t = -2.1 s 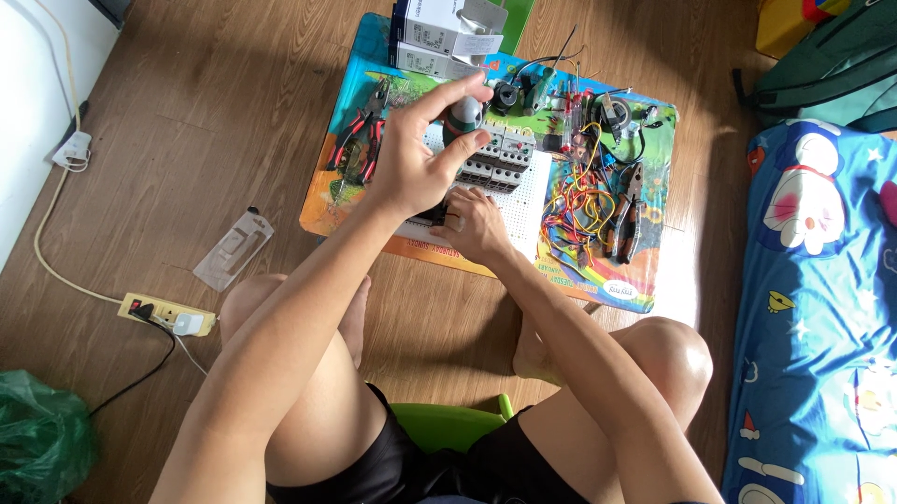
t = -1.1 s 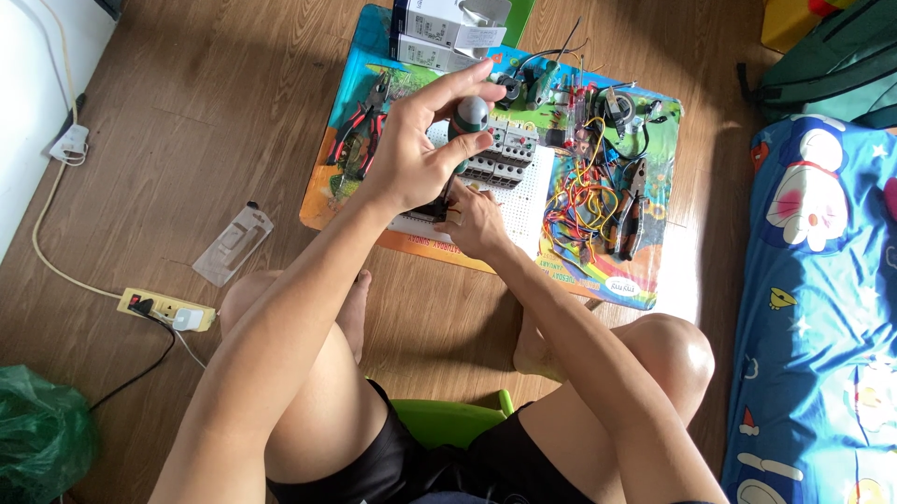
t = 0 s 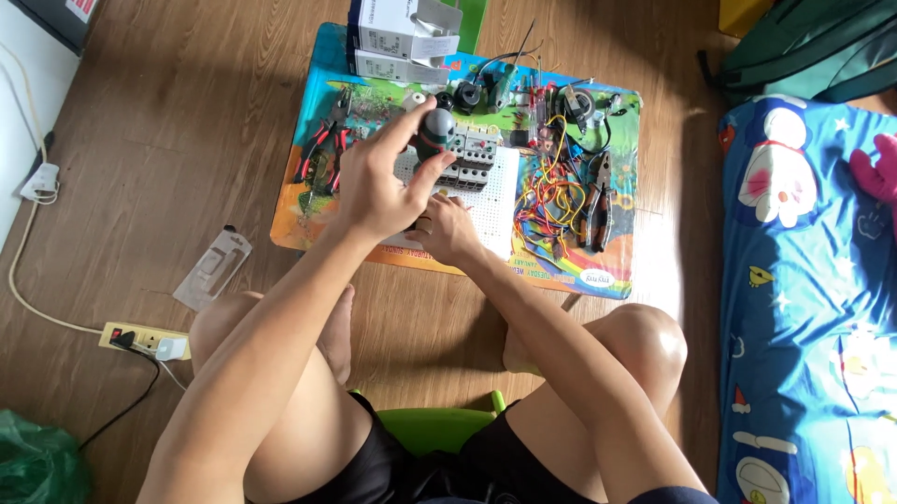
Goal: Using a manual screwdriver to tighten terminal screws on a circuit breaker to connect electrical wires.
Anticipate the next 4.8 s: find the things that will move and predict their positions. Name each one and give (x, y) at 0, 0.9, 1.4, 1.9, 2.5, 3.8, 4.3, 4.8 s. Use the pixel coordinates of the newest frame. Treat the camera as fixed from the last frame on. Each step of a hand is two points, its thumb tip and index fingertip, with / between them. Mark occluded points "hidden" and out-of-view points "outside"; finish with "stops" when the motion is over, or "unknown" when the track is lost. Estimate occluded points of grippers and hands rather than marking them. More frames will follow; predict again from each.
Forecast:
green and grey screwdriver: (432, 139) (430, 141) (434, 149) (284, 108) (249, 98) (314, 100) (406, 112) (416, 110)
left hand: (451, 152)/(435, 101) (444, 160)/(439, 112) (454, 165)/(444, 113) (259, 64)/(252, 50) (231, 65)/(243, 69) (310, 71)/(310, 55) (420, 105)/(407, 71) (433, 109)/(417, 74)
right hand: (404, 238)/(417, 215) (401, 239)/(418, 214) (404, 239)/(418, 215) (407, 237)/(413, 209) (403, 161)/(399, 142) (418, 155)/(408, 146) (487, 217)/(482, 207) (484, 212)/(481, 200)

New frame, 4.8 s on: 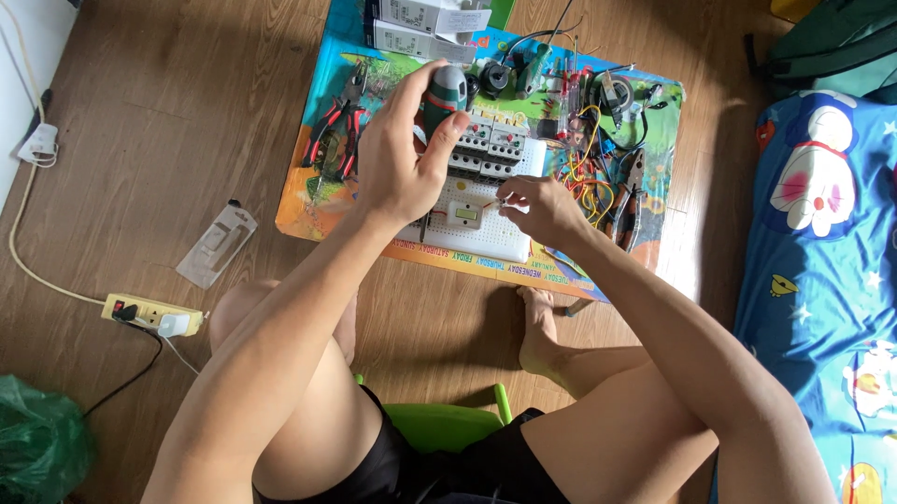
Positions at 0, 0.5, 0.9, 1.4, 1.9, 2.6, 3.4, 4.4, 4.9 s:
green and grey screwdriver: (442, 112) (432, 114) (442, 120) (544, 147) (511, 200) (517, 195) (510, 194) (513, 192) (518, 192)
left hand: (461, 114)/(445, 69) (452, 116)/(436, 72) (467, 126)/(453, 85) (530, 168)/(523, 155) (476, 233)/(466, 211) (482, 235)/(480, 212) (481, 235)/(475, 214) (489, 219)/(480, 215) (488, 199)/(484, 210)
right hand: (502, 210)/(501, 198) (499, 210)/(490, 204) (496, 212)/(496, 180) (533, 188)/(531, 174) (507, 220)/(509, 199) (513, 211)/(523, 203) stops

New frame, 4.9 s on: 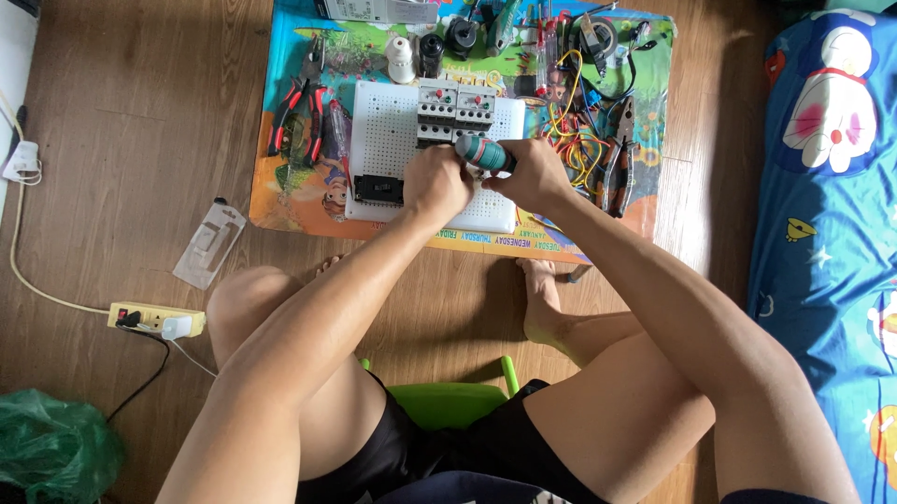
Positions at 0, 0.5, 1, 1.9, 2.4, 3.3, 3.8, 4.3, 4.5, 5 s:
green and grey screwdriver: (493, 157) (484, 167) (477, 166) (484, 163) (528, 117) (559, 85) (552, 80) stops
left hand: (462, 168)/(459, 180) (454, 172)/(454, 180) (435, 180)/(439, 187) (442, 179)/(440, 189) (467, 184)/(470, 171) (467, 170)/(471, 164) (465, 166)/(457, 182) (459, 168)/(468, 175) stops
right hand: (488, 182)/(494, 172) (485, 186)/(489, 174) (485, 186)/(486, 170) (484, 186)/(489, 170) (510, 141)/(525, 135) (525, 88)/(547, 60) (519, 83)/(553, 69) (516, 86)/(550, 55) (515, 87)/(548, 56) (510, 90)/(546, 73)

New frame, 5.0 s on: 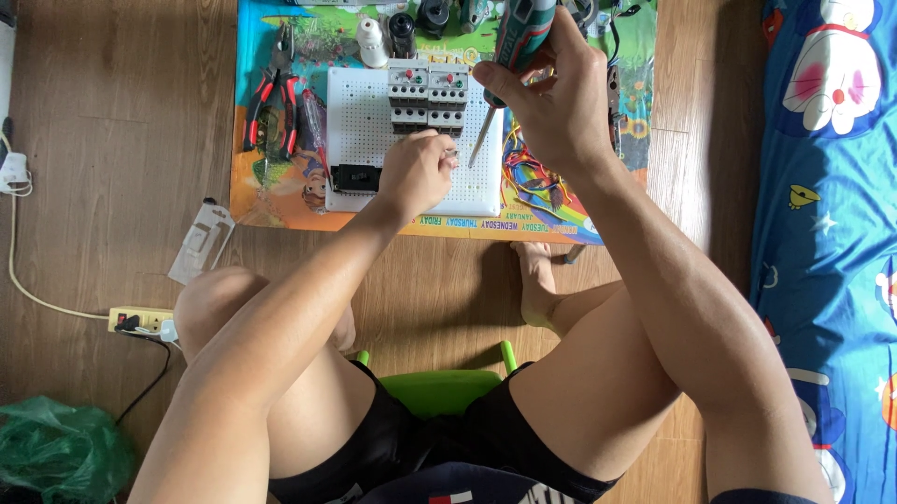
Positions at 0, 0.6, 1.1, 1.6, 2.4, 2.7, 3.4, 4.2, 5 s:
green and grey screwdriver: (513, 56) (498, 64) (493, 65) (490, 69) (492, 71) (481, 78) (486, 76) (487, 77) (482, 86)
right hand: (474, 68)/(511, 47) (462, 79)/(501, 53) (455, 85)/(499, 60) (452, 90)/(493, 61) (457, 88)/outside (461, 80)/(472, 6) (468, 74)/(485, 4) (466, 73)/(486, 5) (450, 87)/(472, 23)

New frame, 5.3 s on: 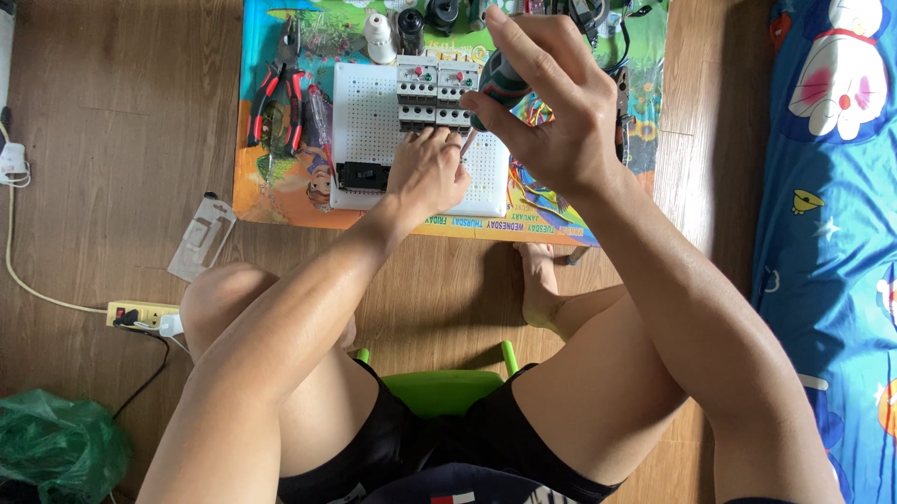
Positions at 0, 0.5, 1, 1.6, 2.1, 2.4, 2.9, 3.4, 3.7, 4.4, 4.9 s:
green and grey screwdriver: (498, 84) (500, 86) (521, 85) (509, 104) (507, 104) (507, 99) (487, 107) (496, 90) (498, 101) stops
left hand: (459, 165)/(451, 153) (463, 161)/(455, 154) (462, 156)/(450, 158) (460, 171)/(453, 174) stops
right hand: (464, 85)/(490, 22) (462, 89)/(493, 22) (479, 90)/(529, 18) (469, 105)/(502, 40) (522, 101)/(510, 29) (483, 116)/(516, 35) (469, 120)/(493, 56) (488, 97)/(499, 24) (487, 104)/(503, 33) (483, 106)/(501, 35) (481, 109)/(496, 39)

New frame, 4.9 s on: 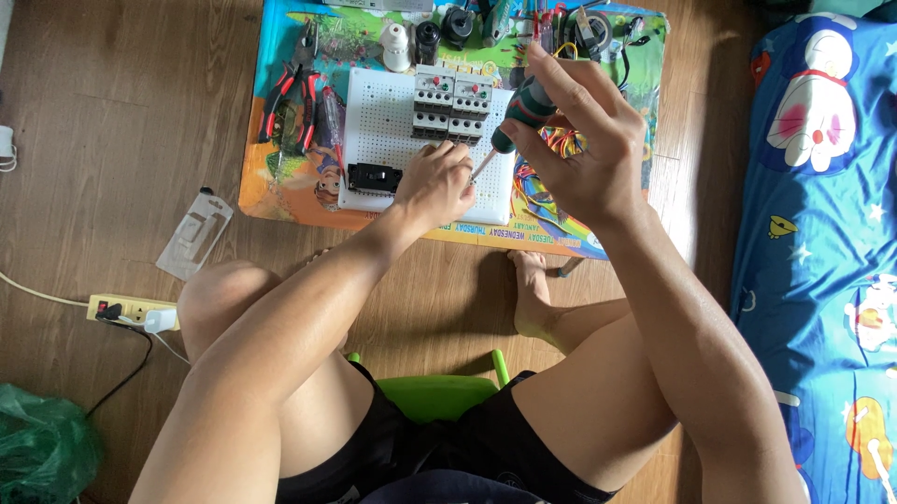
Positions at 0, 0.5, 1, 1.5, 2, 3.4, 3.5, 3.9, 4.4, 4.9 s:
green and grey screwdriver: (523, 112) (517, 117) (508, 129) (500, 138) (502, 139) (504, 133) (504, 133) (499, 133) (513, 125) (514, 122)
right hand: (506, 120)/(531, 56) (502, 124)/(525, 62) (488, 137)/(502, 85) (481, 146)/(492, 100) (482, 146)/(493, 99) (487, 139)/(500, 94) (488, 139)/(500, 95) (495, 135)/(494, 92) (481, 138)/(509, 76) (503, 128)/(512, 73)

